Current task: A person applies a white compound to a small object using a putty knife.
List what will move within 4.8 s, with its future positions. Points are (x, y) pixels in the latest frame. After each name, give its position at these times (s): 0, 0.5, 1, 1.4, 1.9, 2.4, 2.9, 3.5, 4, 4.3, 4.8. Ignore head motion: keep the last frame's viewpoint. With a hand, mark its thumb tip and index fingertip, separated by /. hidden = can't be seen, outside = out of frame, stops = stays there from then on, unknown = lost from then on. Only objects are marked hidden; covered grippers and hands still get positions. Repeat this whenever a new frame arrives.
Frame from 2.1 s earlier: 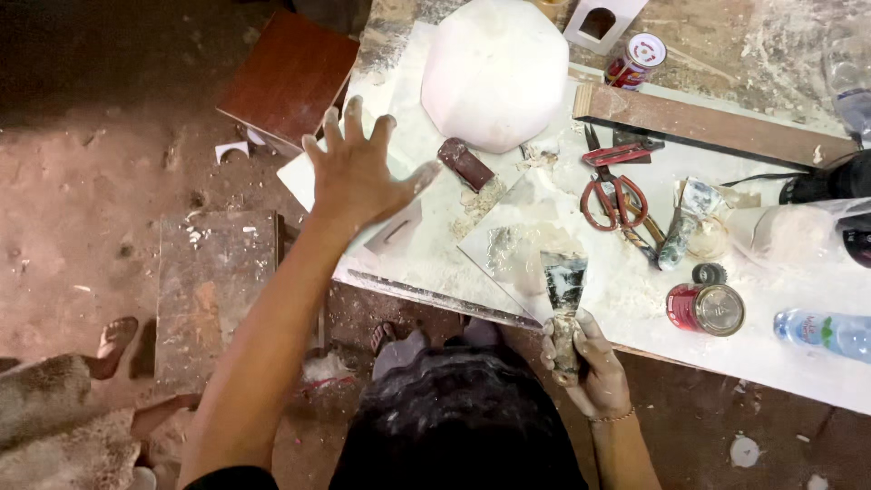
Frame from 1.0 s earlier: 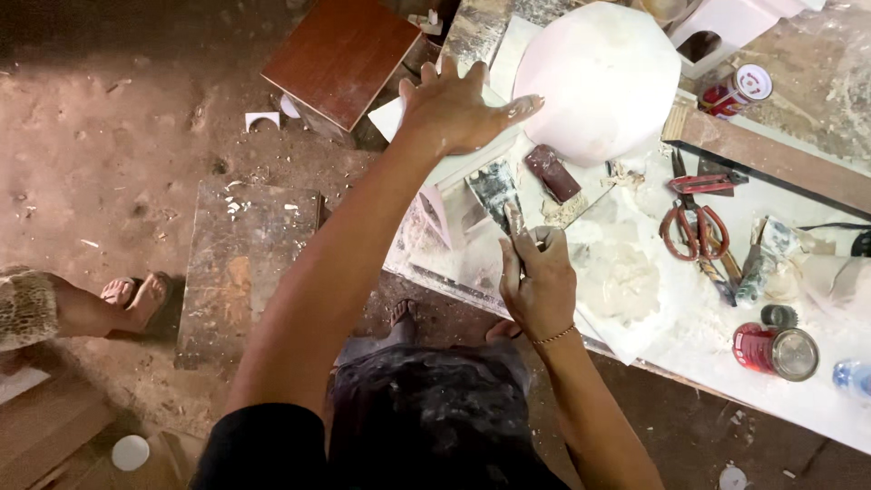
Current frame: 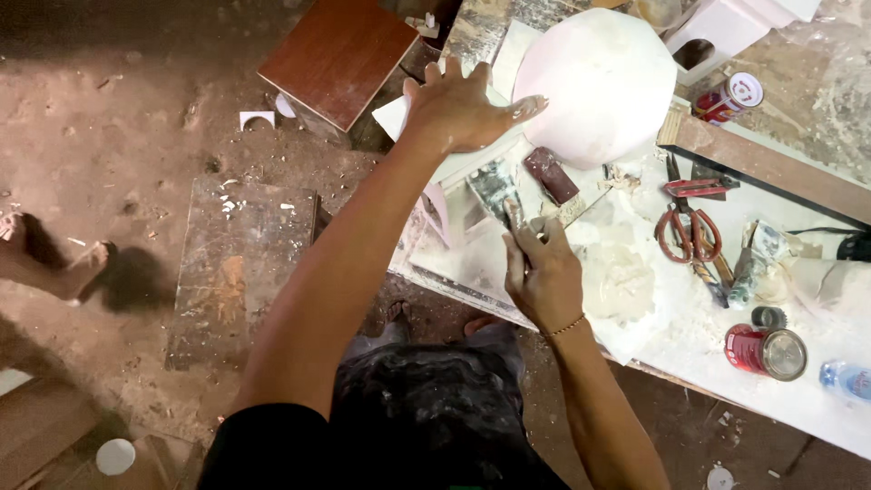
putty knife: (513, 216) (499, 225) (503, 221) (518, 218) (536, 230) (519, 250) (521, 227) (523, 221) (464, 259) (512, 226) (519, 220)
small white model tower with arched openings: (446, 181) (449, 180) (450, 179) (453, 181) (463, 182) (470, 183) (464, 176) stops
left hand: (545, 100)/(483, 65) (547, 95)/(482, 60) (550, 102)/(486, 62) (551, 103)/(487, 65) (557, 113)/(490, 69) (556, 121)/(497, 87) (553, 105)/(493, 87) (546, 92)/(485, 72) (549, 100)/(492, 86) (554, 102)/(494, 87) (554, 106)/(495, 89)
right hand: (508, 238)/(516, 247) (503, 247)/(503, 254) (510, 249)/(508, 258) (521, 241)/(523, 244) (530, 243)/(528, 219) (515, 268)/(519, 243) (518, 244)/(516, 245) (524, 241)/(515, 220) (472, 275)/(473, 275) (512, 244)/(513, 247) (513, 238)/(513, 215)

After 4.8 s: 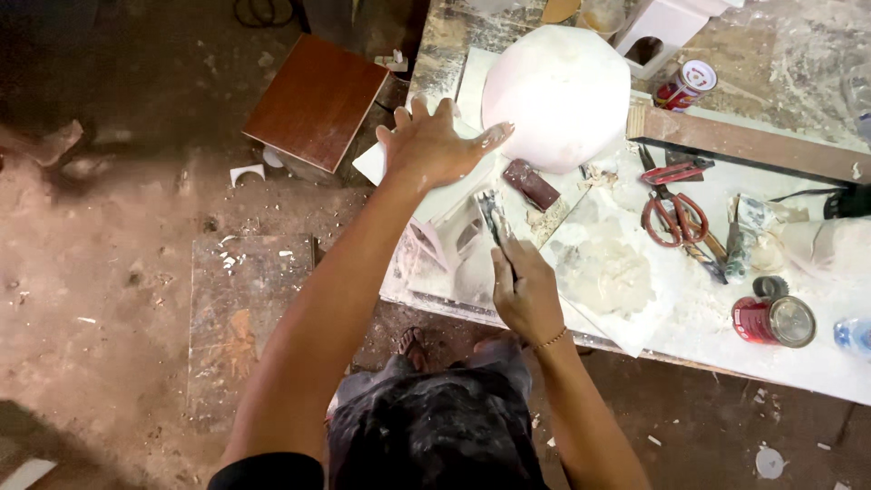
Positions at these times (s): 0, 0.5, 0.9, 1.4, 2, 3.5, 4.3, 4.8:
putty knife: (501, 234) (468, 262) (501, 251) (486, 272) (480, 262) (454, 266) (494, 257) (482, 267)
left hand: (509, 126)/(455, 117) (512, 129)/(445, 100) (510, 129)/(445, 99) (510, 126)/(444, 100) (514, 128)/(446, 103) (511, 124)/(442, 100) (503, 121)/(437, 100) (510, 126)/(442, 106)
right hand: (498, 252)/(494, 230) (463, 282)/(464, 289) (499, 263)/(484, 285) (482, 282)/(471, 264) (472, 267)/(460, 285) (441, 277)/(431, 264) (489, 264)/(483, 243) (475, 274)/(471, 245)

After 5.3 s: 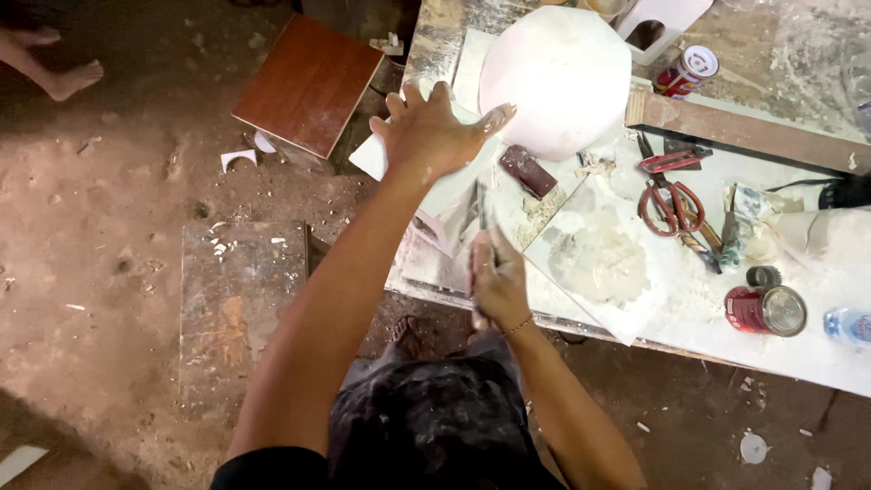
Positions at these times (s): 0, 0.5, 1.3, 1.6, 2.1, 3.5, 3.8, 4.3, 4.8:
putty knife: (485, 242) (487, 243) (489, 229) (505, 204) (516, 198) (483, 248) (508, 248) (509, 231) (505, 203)
left hand: (513, 108)/(441, 88) (507, 103)/(435, 83) (499, 97)/(431, 81) (499, 94)/(438, 91) (496, 93)/(441, 96) (510, 109)/(438, 90) (505, 103)/(432, 83) (495, 95)/(429, 84) (493, 92)/(429, 82)
right hand: (479, 241)/(489, 211) (481, 265)/(483, 264) (484, 248)/(485, 245) (496, 222)/(504, 224) (516, 204)/(518, 206) (475, 235)/(471, 263) (499, 237)/(492, 264) (499, 230)/(500, 247) (494, 206)/(495, 185)

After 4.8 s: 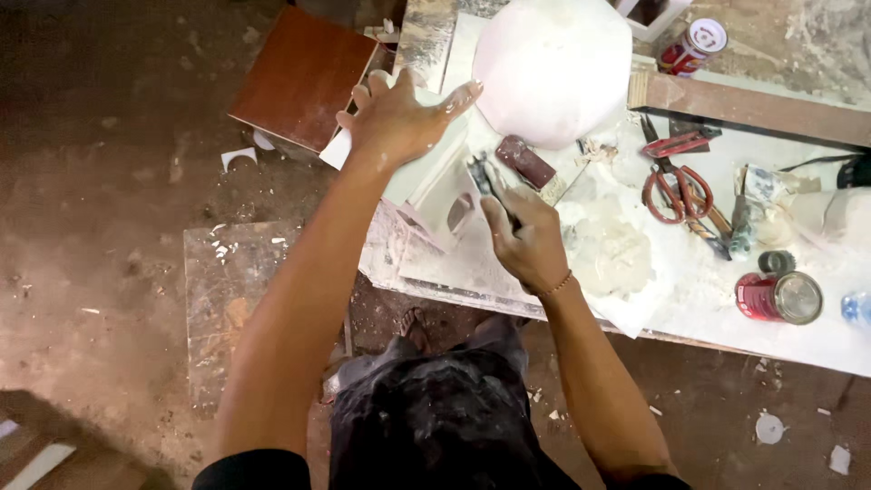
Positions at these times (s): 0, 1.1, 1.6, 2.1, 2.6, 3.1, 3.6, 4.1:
putty knife: (498, 199) (467, 271) (474, 264) (492, 209) (497, 226) (448, 281) (519, 275) (507, 264)
small white model tower with arched openings: (426, 180) (423, 182) (419, 173) (430, 185) (432, 193) (426, 184) (444, 186) (449, 180)
left hand: (477, 85)/(413, 76) (475, 88)/(403, 70) (453, 75)/(388, 71) (487, 90)/(417, 78) (498, 102)/(433, 99) (487, 93)/(429, 93) (471, 92)/(419, 100) (410, 122)/(421, 95)
right hand: (487, 203)/(488, 181) (460, 276)/(465, 297) (466, 270)/(468, 273) (490, 204)/(472, 221) (488, 207)/(475, 200) (434, 286)/(438, 278) (507, 261)/(522, 236) (493, 249)/(533, 216)

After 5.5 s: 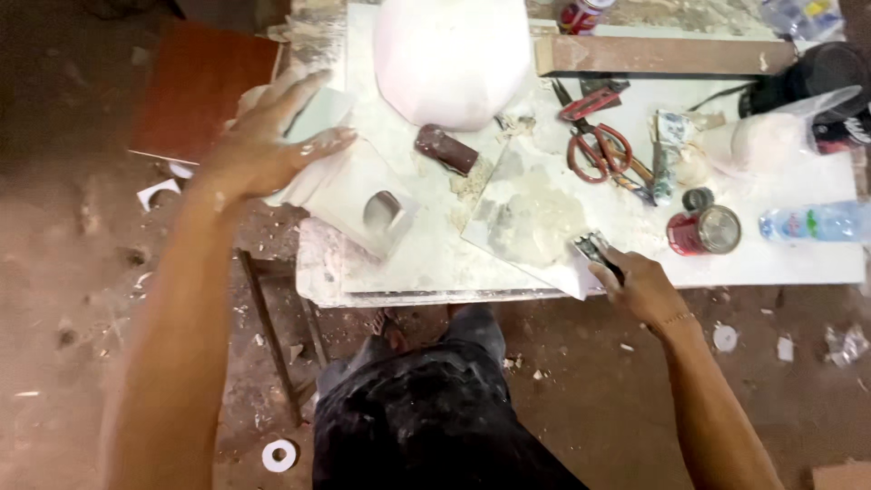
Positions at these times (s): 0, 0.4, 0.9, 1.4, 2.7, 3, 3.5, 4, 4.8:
putty knife: (604, 261) (589, 262) (554, 292) (411, 275) (428, 287) (449, 276) (400, 284) (427, 308) (444, 220)
left hand: (356, 135)/(326, 72) (352, 130)/(323, 66) (355, 139)/(321, 76) (358, 141)/(298, 93) (381, 151)/(319, 98) (387, 150)/(318, 99) (395, 147)/(324, 101) (380, 138)/(312, 100) (374, 144)/(307, 101)
right hand: (594, 268)/(595, 244) (583, 269)/(580, 257) (560, 262)/(538, 272) (399, 273)/(400, 275) (421, 273)/(414, 314) (441, 253)/(428, 250) (384, 272)/(383, 266) (411, 282)/(392, 297) (428, 206)/(410, 181)

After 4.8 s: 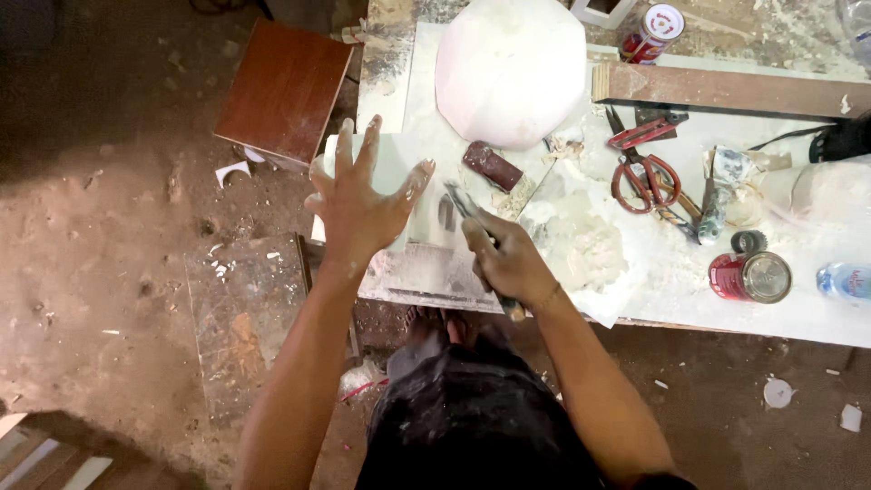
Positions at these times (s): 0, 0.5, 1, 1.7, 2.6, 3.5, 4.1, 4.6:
putty knife: (483, 238) (442, 247) (429, 239) (491, 268) (470, 256) (431, 283) (474, 256) (474, 234)
left hand: (429, 168)/(376, 123) (411, 169)/(369, 120) (403, 168)/(362, 117) (397, 166)/(357, 114) (436, 163)/(394, 111) (419, 166)/(380, 115) (449, 173)/(411, 116) (433, 166)/(397, 114)
right hand: (470, 225)/(457, 199) (439, 258)/(443, 254) (429, 250)/(434, 244) (476, 267)/(482, 255) (468, 263)/(463, 277) (419, 283)/(425, 288) (468, 255)/(454, 240) (472, 234)/(460, 247)

